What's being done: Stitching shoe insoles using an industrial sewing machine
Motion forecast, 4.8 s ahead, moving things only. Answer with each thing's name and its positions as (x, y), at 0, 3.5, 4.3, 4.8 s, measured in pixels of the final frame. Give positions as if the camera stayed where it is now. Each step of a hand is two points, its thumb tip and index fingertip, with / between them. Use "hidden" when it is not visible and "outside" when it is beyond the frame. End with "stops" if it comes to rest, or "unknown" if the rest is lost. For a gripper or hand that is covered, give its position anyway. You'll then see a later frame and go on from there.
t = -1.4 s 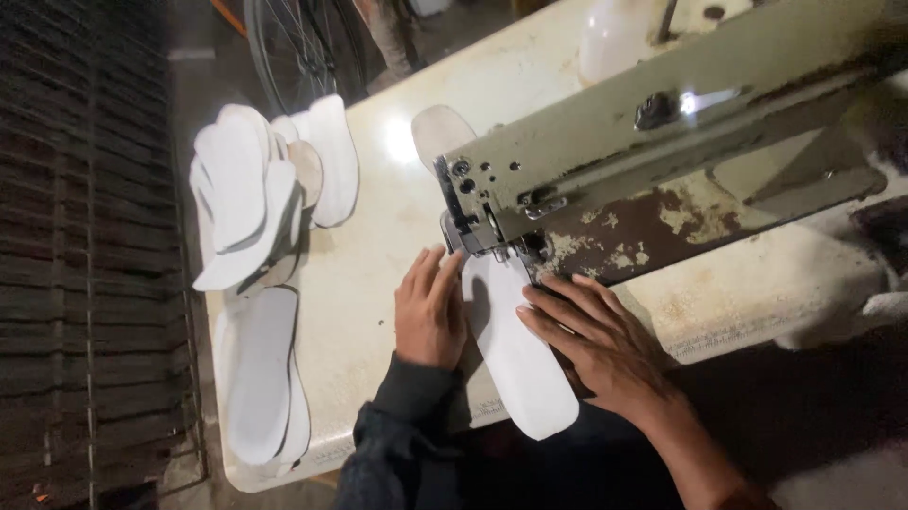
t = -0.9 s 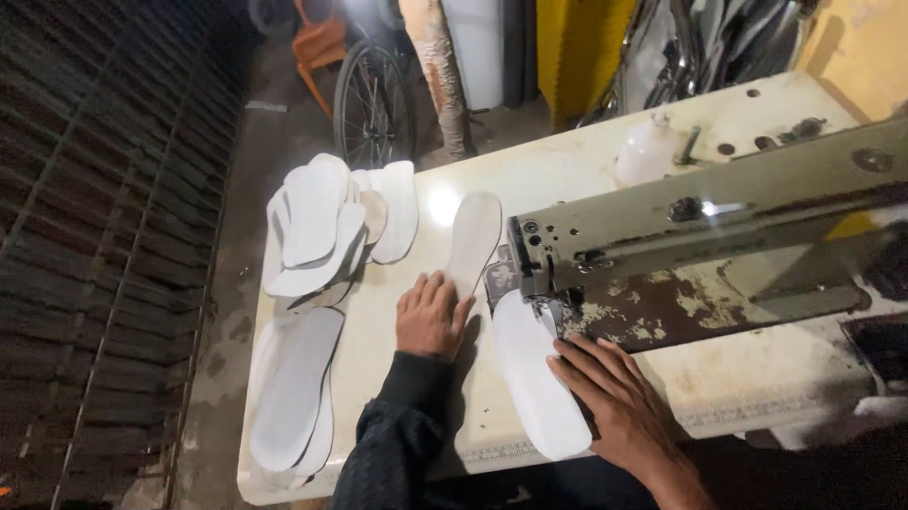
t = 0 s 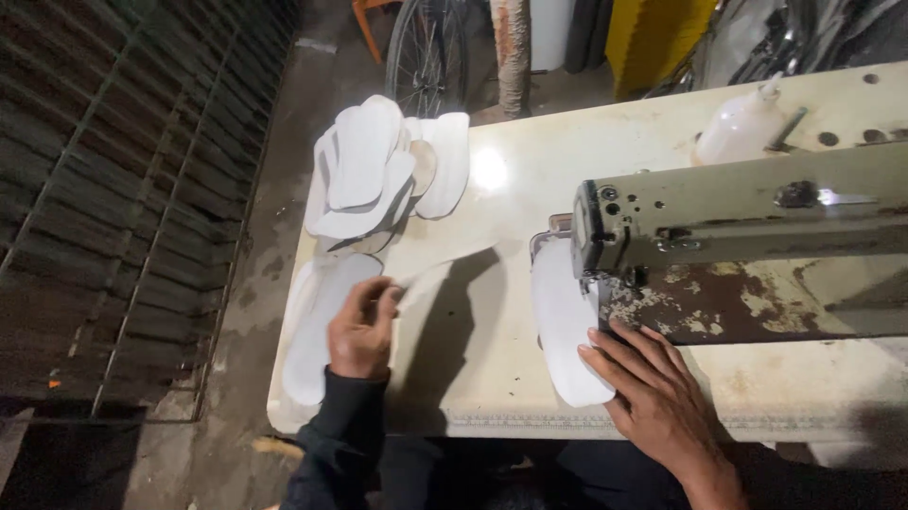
beige insole: (447, 266) (363, 307) stops
white insole: (567, 323) (560, 200) stops
off-white insole: hidden hidden (604, 413) (600, 385)
right hand: (616, 390)/(583, 348) (600, 362)/(597, 333) (624, 357)/(607, 332) (628, 368)/(610, 329)

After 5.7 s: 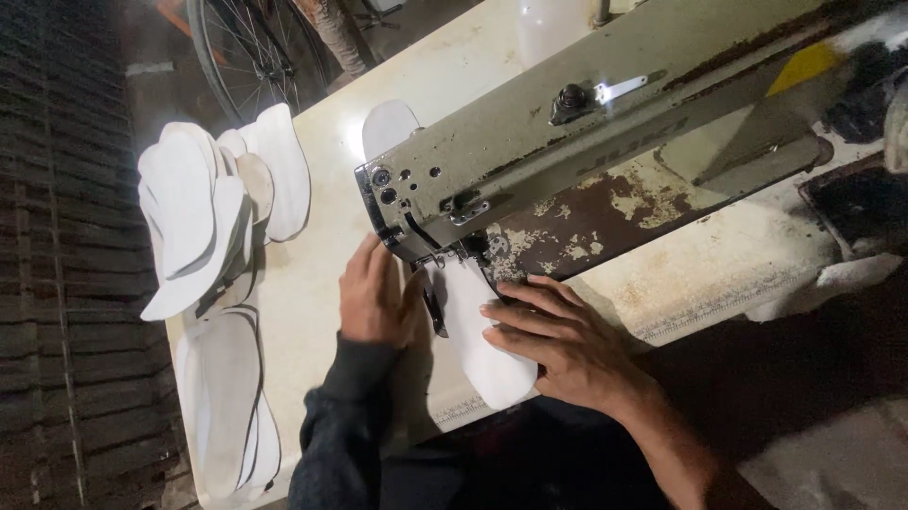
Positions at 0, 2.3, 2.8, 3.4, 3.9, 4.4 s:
white insole: (389, 137) (209, 418) stops
off-white insole: (482, 329) (418, 257) (404, 246) (396, 210) stops
white insole: hidden hidden hidden (317, 473) (512, 398) (501, 374)
right hand: (519, 352)/(491, 341) (496, 329)/(482, 320) (487, 331)/(473, 316) (489, 337)/(475, 314) (509, 347)/(477, 333) (513, 331)/(482, 319)

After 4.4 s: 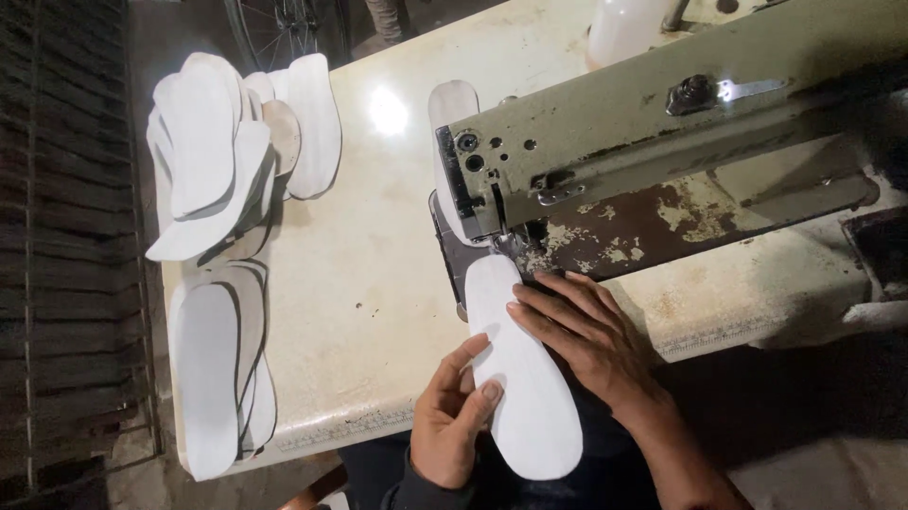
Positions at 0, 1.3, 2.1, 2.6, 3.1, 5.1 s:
off-white insole: (448, 159) (414, 142) (323, 153) (243, 130) stops
white insole: (521, 366) (503, 310) (486, 281) (477, 268) (471, 262) (441, 167)
left hand: (495, 386)/(485, 342) (421, 217)/(402, 187) (300, 199)/(294, 192) (208, 247)/(172, 230) outside unknown
right hand: (540, 324)/(511, 308) (530, 353)/(512, 305) (549, 332)/(506, 305) (528, 327)/(505, 301) (539, 318)/(525, 308) (519, 311)/(514, 288)

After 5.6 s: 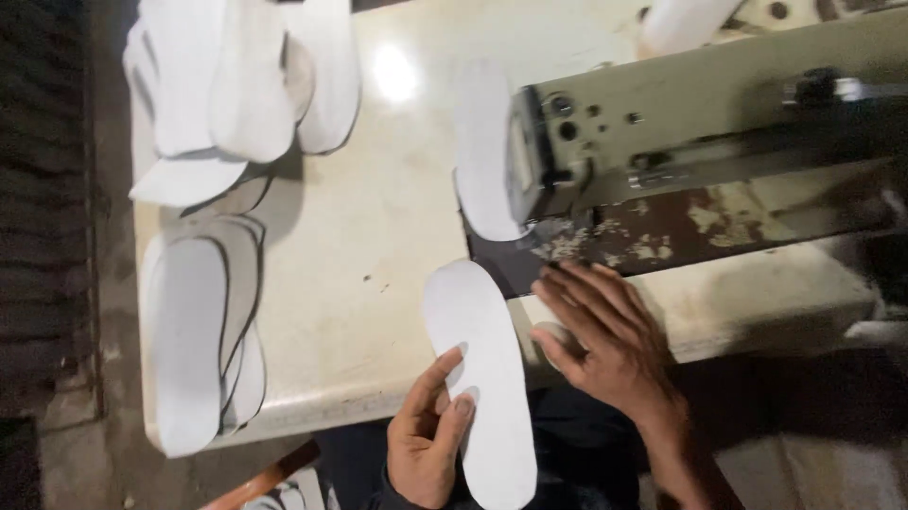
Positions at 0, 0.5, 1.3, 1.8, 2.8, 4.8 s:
white insole: (485, 152) (485, 152) (485, 152) (476, 85) (309, 248) (188, 338)
white insole: (482, 380) (538, 364) (539, 335) (542, 319) (516, 276) (477, 207)
left hand: (465, 399)/(457, 357) (474, 383)/(472, 345) (494, 329)/(502, 298) (473, 199)/(469, 167) (266, 344)/(256, 322) unknown
right hand: (536, 327)/(537, 284) (573, 320)/(535, 294) (548, 349)/(538, 289) (560, 322)/(538, 289) (558, 322)/(532, 294) (530, 319)/(532, 282)

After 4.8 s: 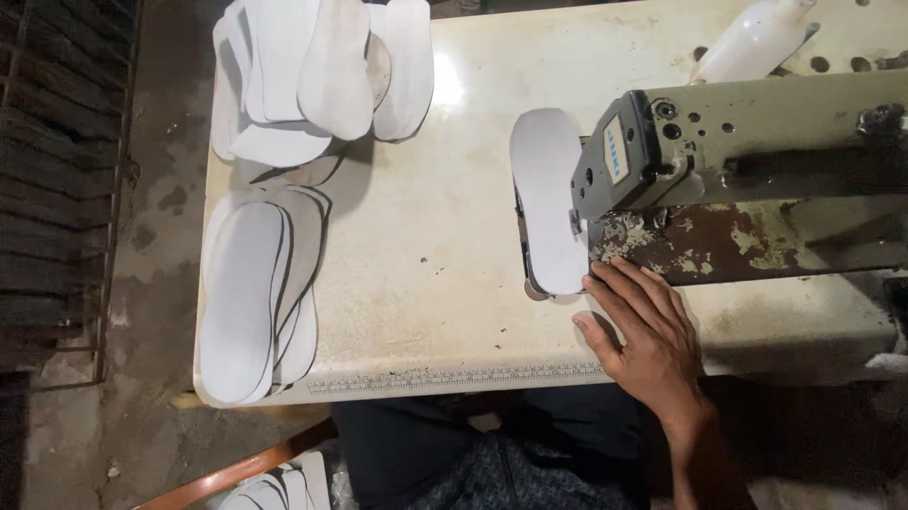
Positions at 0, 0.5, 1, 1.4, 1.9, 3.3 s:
white insole: (549, 201) (569, 153) (569, 153) (569, 153) (569, 153) (538, 122)
white insole: hidden hidden (243, 397) (546, 379) (591, 354) (571, 286)
right hand: (575, 316)/(582, 281) (576, 316)/(584, 281) (581, 318)/(589, 282) (595, 320)/(596, 281) (621, 319)/(603, 284) (611, 324)/(598, 286)

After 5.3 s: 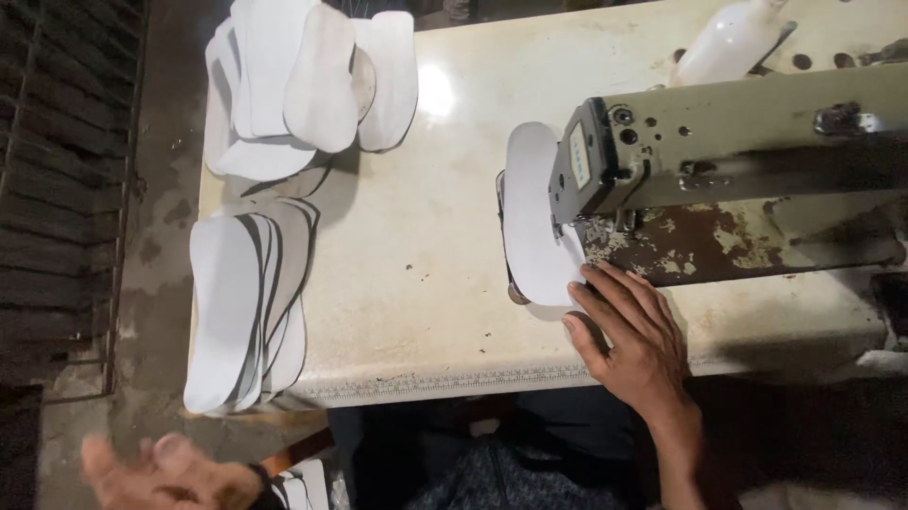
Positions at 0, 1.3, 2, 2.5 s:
white insole: (535, 215) (521, 213) (480, 208) (515, 259)

